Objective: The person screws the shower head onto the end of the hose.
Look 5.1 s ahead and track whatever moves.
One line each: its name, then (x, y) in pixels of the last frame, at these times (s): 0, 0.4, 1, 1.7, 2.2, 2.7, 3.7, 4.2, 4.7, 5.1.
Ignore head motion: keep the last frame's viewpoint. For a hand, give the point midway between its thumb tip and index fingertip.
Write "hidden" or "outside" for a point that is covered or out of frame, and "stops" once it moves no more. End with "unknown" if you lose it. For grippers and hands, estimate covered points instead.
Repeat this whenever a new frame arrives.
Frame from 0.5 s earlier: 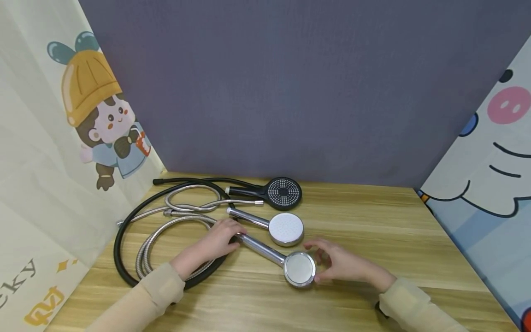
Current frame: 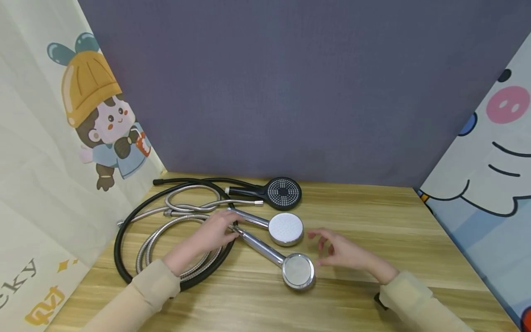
white-faced chrome shower head: (274, 227) (274, 227) (274, 227) (273, 226) (274, 226) (275, 226) (281, 225) (282, 219) (283, 212) (283, 202)
left hand: (243, 229) (244, 217) (247, 210) (240, 213) (237, 215) (239, 214) (247, 210) (253, 209) (252, 205) (250, 198)
right hand: (315, 250) (314, 233) (303, 221) (301, 222) (297, 227) (298, 229) (303, 226) (309, 225) (316, 219) (322, 212)

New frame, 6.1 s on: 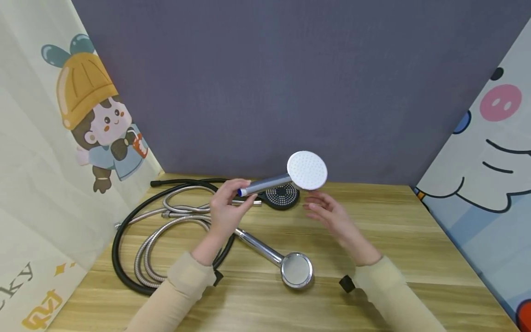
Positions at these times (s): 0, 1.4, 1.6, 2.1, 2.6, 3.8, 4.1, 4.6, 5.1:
white-faced chrome shower head: (291, 176) (308, 179) (307, 179) (308, 180) (313, 180) (330, 178) (333, 180) (339, 183) (339, 183)
left hand: (254, 192) (281, 205) (281, 205) (284, 209) (290, 213) (268, 200) (258, 194) (255, 195) (247, 199)
right hand: (312, 200) (302, 189) (303, 190) (301, 190) (306, 190) (323, 186) (327, 188) (332, 192) (332, 192)

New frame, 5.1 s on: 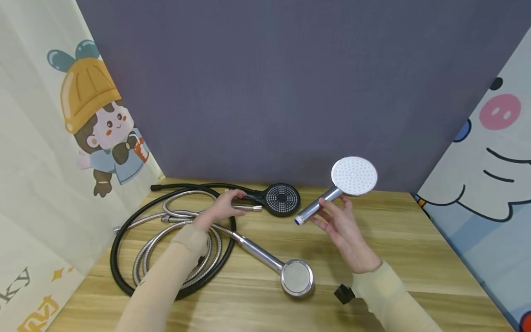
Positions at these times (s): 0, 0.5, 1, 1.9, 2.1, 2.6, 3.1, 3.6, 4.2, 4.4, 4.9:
thin silver metal hose: (187, 215) (186, 214) (187, 214) (187, 213) (187, 213) (189, 213) (192, 215) (195, 217) stops
left hand: (248, 204) (247, 212) (253, 217) (257, 216) (256, 215) (257, 210) (265, 207) (272, 210) (278, 216) stops

